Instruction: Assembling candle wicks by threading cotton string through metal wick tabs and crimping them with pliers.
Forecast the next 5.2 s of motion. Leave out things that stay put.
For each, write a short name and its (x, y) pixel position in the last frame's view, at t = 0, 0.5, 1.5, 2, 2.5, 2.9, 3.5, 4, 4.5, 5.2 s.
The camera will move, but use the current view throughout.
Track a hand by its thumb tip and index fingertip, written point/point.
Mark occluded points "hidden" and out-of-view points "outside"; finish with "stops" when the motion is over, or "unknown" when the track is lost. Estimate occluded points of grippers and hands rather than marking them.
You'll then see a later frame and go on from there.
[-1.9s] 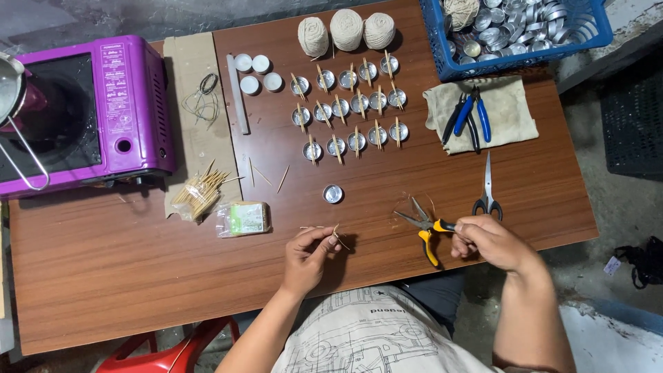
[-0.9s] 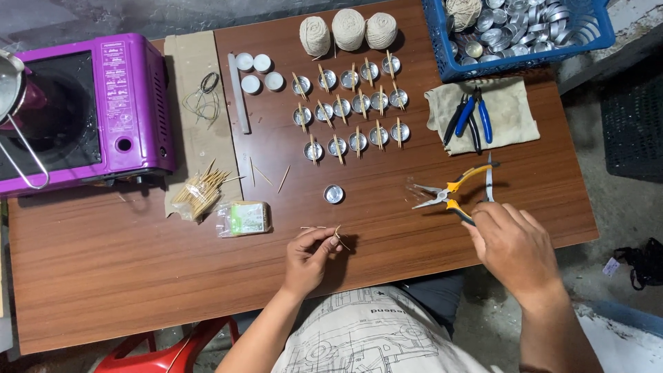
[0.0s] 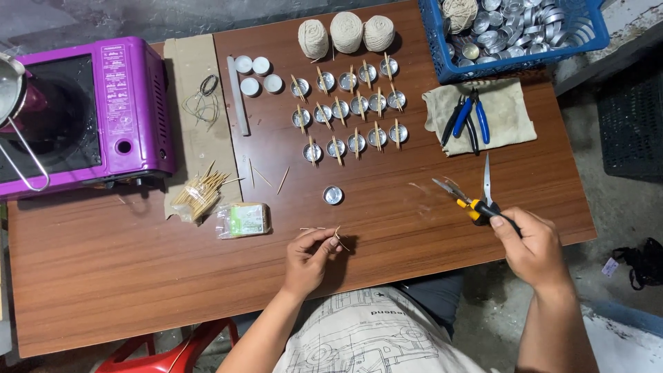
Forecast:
yellow and black needle-nose pliers: (471, 206) (459, 211) (424, 206) (424, 207) (424, 207) (424, 207) (424, 207) (432, 205) (449, 206) (440, 214)
loose coil of thin wire: (427, 199) (423, 210) (401, 195) (401, 195) (407, 189) (398, 189) (391, 194) (391, 194) (391, 194) (399, 197)
right hand: (497, 219)/(496, 229) (494, 213)/(500, 239) (449, 209)/(451, 211) (422, 205)/(433, 192) (431, 190)/(431, 190) (421, 176)/(420, 176) (425, 227)/(443, 200) (436, 233)/(440, 199) (469, 218)/(471, 216) (471, 206)/(464, 214)

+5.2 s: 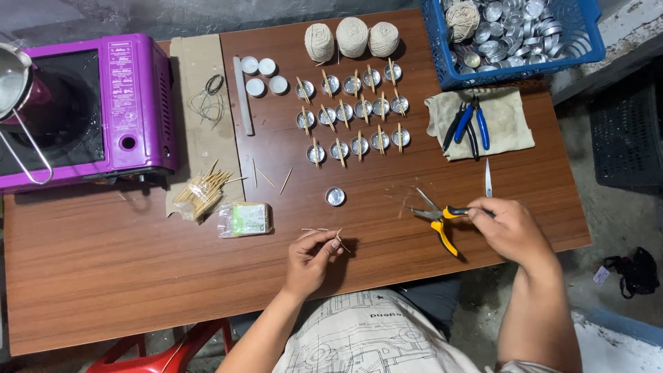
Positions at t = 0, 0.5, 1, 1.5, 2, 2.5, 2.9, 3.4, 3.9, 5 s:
yellow and black needle-nose pliers: (441, 218) (440, 228) (428, 229) (421, 228) (417, 226) (425, 225) (431, 214) (453, 198) (420, 188) (411, 177)
toothpick wick holder: (338, 235) (337, 235) (347, 230) (377, 213) (393, 225) (374, 196) (383, 202) (371, 192) (360, 206) (353, 208)
loose coil of thin wire: (404, 200) (413, 217) (400, 220) (391, 229) (391, 219) (377, 229) (376, 252) (405, 260) stops
left hand: (337, 242)/(340, 236) (337, 242)/(339, 236) (348, 240)/(348, 230) (378, 220)/(380, 212) (391, 231)/(397, 221) (376, 201)/(378, 192) (386, 208)/(387, 198) (374, 199)/(374, 189) (361, 212)/(362, 202) (354, 212)/(355, 204)
right hand: (472, 210)/(465, 218) (463, 230)/(457, 228) (454, 225)/(449, 225) (445, 219)/(437, 218) (440, 218)/(432, 218) (452, 218)/(443, 217) (468, 211)/(450, 208) (487, 208)/(469, 207) (450, 206)/(435, 206) (422, 223)/(418, 202)

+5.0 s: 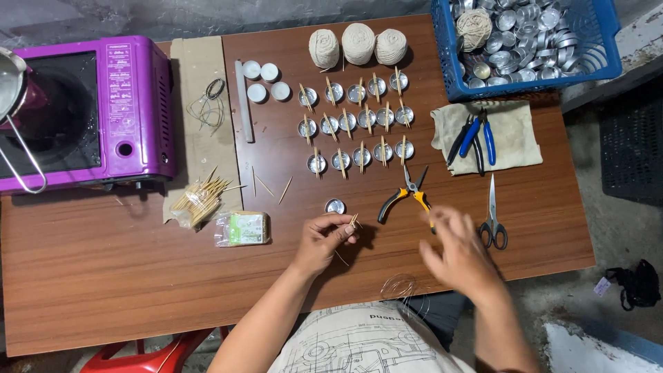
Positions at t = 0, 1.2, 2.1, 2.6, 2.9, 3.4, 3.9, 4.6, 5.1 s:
yellow and black needle-nose pliers: (412, 193) (412, 193) (411, 190) (420, 206) (440, 189) (385, 203) (375, 205) (374, 205) (362, 205)
toothpick wick holder: (352, 223) (348, 226) (355, 217) (349, 201) (339, 188) (313, 195) (324, 197) (331, 193) (325, 195)
loose coil of thin wire: (403, 291) (518, 186) stops
left hand: (353, 228)/(354, 219) (346, 234)/(350, 225) (356, 224)/(352, 213) (351, 208)/(350, 197) (342, 195)/(343, 182) (314, 204)/(316, 191) (321, 206)/(325, 196) (328, 205)/(329, 194) (328, 200)/(328, 192)
right hand: (422, 241)/(419, 219) (505, 173)/(518, 161) (381, 208)/(423, 178) (406, 228)/(426, 191) (455, 209)/(439, 174) (394, 218)/(370, 196) (382, 217)/(357, 197) (378, 218)/(351, 197) (364, 218)/(349, 215)

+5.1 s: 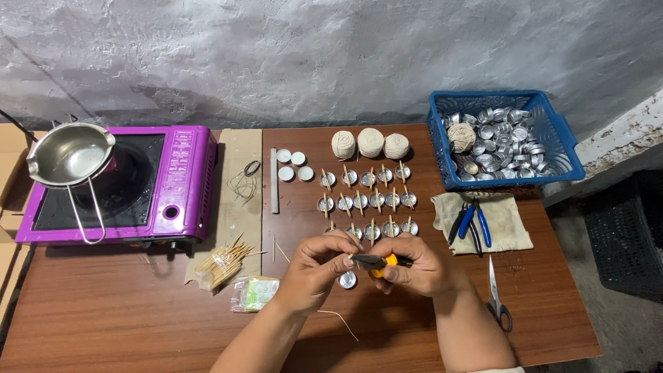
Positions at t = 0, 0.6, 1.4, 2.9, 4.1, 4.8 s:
yellow and black needle-nose pliers: (383, 264) (362, 267) (352, 294) (391, 290) stops
toothpick wick holder: (351, 256) (344, 244) (319, 246) (353, 248) (366, 250) (348, 246)
left hand: (353, 260)/(354, 253) (343, 249)/(345, 240) (311, 240)/(315, 243) (352, 256)/(354, 247) (362, 256)/(358, 247) (342, 239)/(338, 224)
right hand: (385, 275)/(370, 274) (367, 270)/(357, 280) (370, 279)/(338, 297) (377, 264)/(384, 250) (369, 247)/(372, 251) (357, 253)/(358, 251)

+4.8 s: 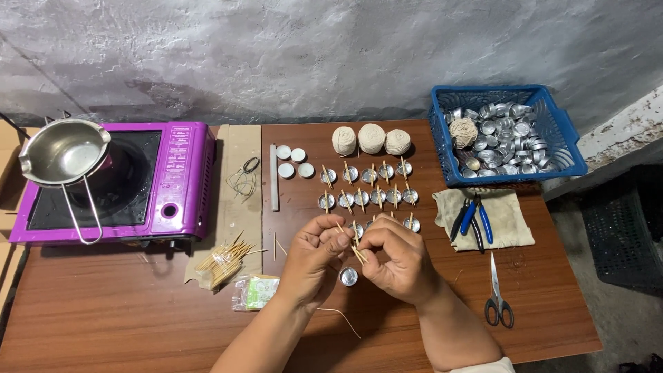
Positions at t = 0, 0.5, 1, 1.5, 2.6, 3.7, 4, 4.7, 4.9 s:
toothpick wick holder: (352, 246) (346, 246) (362, 230) (367, 224) (343, 250) (363, 222) (360, 228) (347, 228) (350, 233)
left hand: (346, 238)/(341, 222) (340, 240)/(340, 216) (351, 253)/(364, 246) (360, 248)/(354, 226) (335, 235)/(345, 228) (353, 264)/(364, 243) (350, 242)/(343, 226) (341, 233)/(337, 225) (352, 246)/(338, 232)
right hand: (362, 253)/(363, 250) (352, 246)/(355, 246) (362, 231)/(369, 228) (372, 226)/(379, 220) (342, 255)/(345, 259) (372, 223)/(373, 224) (367, 225)/(367, 230) (367, 231)/(355, 226) (377, 224)/(358, 216)

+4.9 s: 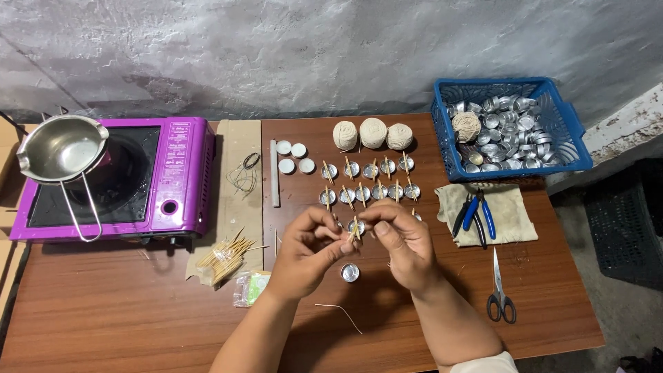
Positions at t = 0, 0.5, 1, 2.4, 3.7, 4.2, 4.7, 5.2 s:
yellow and black needle-nose pliers: hidden hidden hidden hidden (420, 283) (424, 265) (376, 253) (366, 255)
toothpick wick holder: (353, 231) (363, 240) (363, 236) (363, 233) (352, 231) (350, 242) (319, 232) (320, 227)
left hand: (355, 244)/(340, 229) (364, 254)/(350, 240) (363, 252)/(348, 241) (361, 248)/(362, 232) (345, 239)/(350, 229) (340, 250)/(347, 240) (307, 250)/(309, 237) (307, 238)/(311, 233)
right hand: (380, 222)/(361, 214) (367, 241)/(359, 241) (368, 234)/(367, 240) (374, 236)/(376, 232) (431, 310)/(426, 276) (434, 275)/(429, 279) (396, 264)/(390, 265) (383, 263)/(370, 259)

